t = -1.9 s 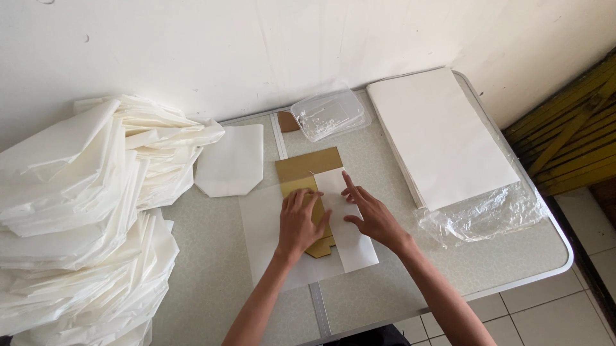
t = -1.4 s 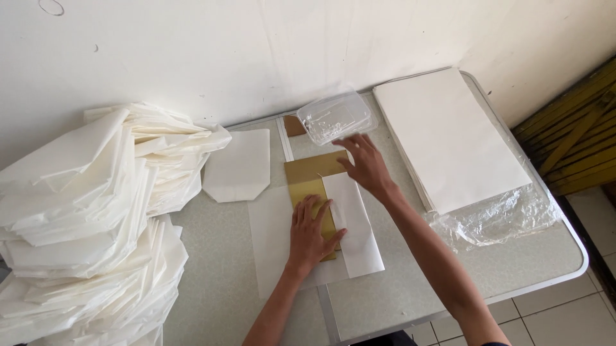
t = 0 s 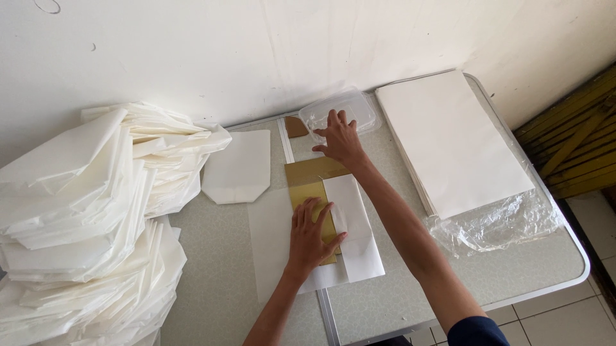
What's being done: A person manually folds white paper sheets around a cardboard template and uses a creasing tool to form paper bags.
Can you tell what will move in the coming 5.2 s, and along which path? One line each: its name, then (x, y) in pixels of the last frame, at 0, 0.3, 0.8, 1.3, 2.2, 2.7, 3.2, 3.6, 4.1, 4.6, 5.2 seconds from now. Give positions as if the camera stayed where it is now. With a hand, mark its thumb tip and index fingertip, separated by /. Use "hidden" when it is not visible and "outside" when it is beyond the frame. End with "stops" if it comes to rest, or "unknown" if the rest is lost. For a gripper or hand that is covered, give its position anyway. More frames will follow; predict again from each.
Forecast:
right hand: (313, 148)/(317, 133) (314, 147)/(318, 136) (319, 145)/(314, 115) (319, 142)/(315, 128) (321, 140)/(322, 138) (319, 146)/(326, 132) (337, 190)/(327, 183) (340, 205)/(327, 190) (341, 188)/(325, 173) (345, 211)/(327, 196) (353, 204)/(349, 186)

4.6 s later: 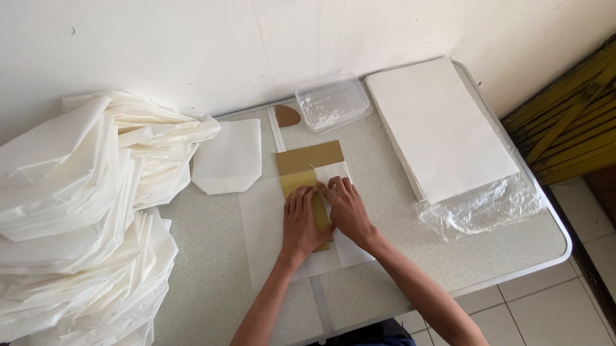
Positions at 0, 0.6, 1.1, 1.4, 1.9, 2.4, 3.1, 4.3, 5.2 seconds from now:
left hand: (334, 225)/(318, 192) (338, 224)/(316, 191) (339, 224)/(316, 190) (340, 224)/(314, 187) (341, 223)/(312, 185) (341, 223)/(312, 182) stops
right hand: (337, 200)/(318, 185) (344, 192)/(340, 175) (332, 191)/(334, 190) (321, 188)/(323, 182) (316, 166)/(326, 160) (325, 200)/(329, 184) (319, 172)/(330, 163) (328, 191)/(333, 185) (332, 204)/(329, 200)

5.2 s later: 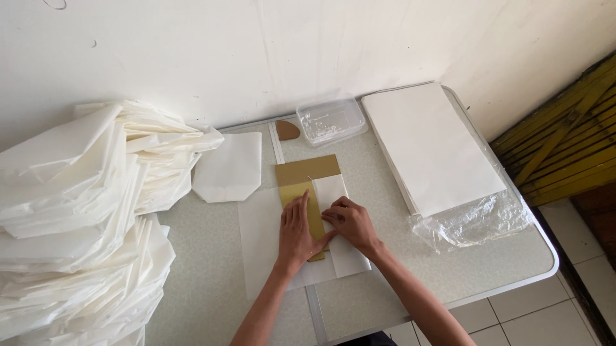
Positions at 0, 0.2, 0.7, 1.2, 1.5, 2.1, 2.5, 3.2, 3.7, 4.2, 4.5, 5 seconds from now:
left hand: (337, 235)/(307, 191) (337, 234)/(310, 192) (336, 238)/(322, 207) (316, 219)/(323, 206) stops
right hand: (327, 217)/(325, 212) (329, 216)/(325, 212) (331, 221)/(328, 217) (339, 228)/(328, 228) (342, 231)/(328, 233) (350, 167)/(340, 158) (343, 171)/(325, 169) (296, 144)/(308, 112) (300, 134)/(303, 119) (298, 139)/(304, 130) (300, 147)/(310, 136) (305, 150)/(318, 132)

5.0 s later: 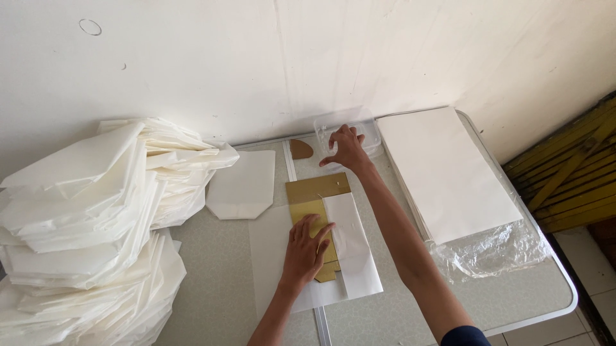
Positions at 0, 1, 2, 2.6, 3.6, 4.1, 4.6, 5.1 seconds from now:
right hand: (319, 168)/(333, 151) (334, 164)/(339, 153) (347, 247)/(336, 252) (362, 254)/(336, 256) (365, 261)/(339, 265) (367, 265)/(343, 274) (365, 280)/(346, 288) (360, 284)/(343, 293)

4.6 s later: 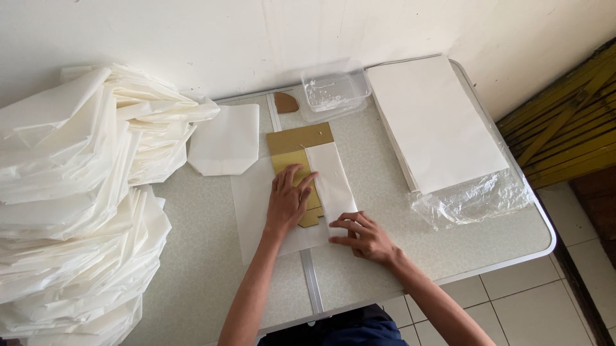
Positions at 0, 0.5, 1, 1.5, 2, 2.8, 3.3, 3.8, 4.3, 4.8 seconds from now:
white paper sheet: (298, 202) (298, 202) (298, 204) (305, 206) (314, 202) (319, 196) stops
left hand: (310, 185)/(318, 175) (310, 185)/(317, 174) (305, 183)/(310, 170) (262, 214)/(240, 200) (280, 191)/(277, 177) (317, 189)/(313, 175) (318, 188)/(315, 175) (310, 183)/(311, 173) (320, 197)/(315, 171) (321, 197)/(315, 172)
right hand: (350, 231)/(332, 240) (345, 236)/(329, 245) (330, 181)/(321, 157) (335, 184)/(327, 155) (333, 183)/(326, 159) (333, 183)/(327, 159) (332, 183)/(326, 159) (332, 183)/(327, 158) (327, 189)/(328, 157) (325, 191)/(327, 158)

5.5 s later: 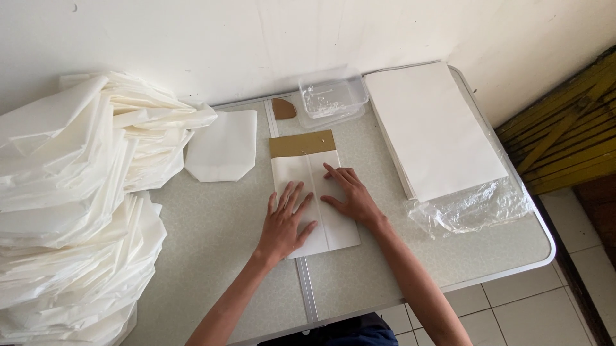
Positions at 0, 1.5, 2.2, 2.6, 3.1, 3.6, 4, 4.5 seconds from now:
left hand: (316, 221)/(314, 197) (318, 250)/(318, 247) (324, 255)/(322, 247) (303, 181)/(304, 170) (309, 171)/(294, 152) (308, 167)/(294, 151) (309, 166)/(294, 151) (304, 162)/(293, 148)
right hand: (322, 198)/(324, 165) (328, 243)/(318, 197) (327, 241)/(318, 195) (327, 227)/(321, 191) (322, 211)/(320, 172) (327, 200)/(327, 168) (316, 206)/(326, 162) (319, 245)/(320, 186)

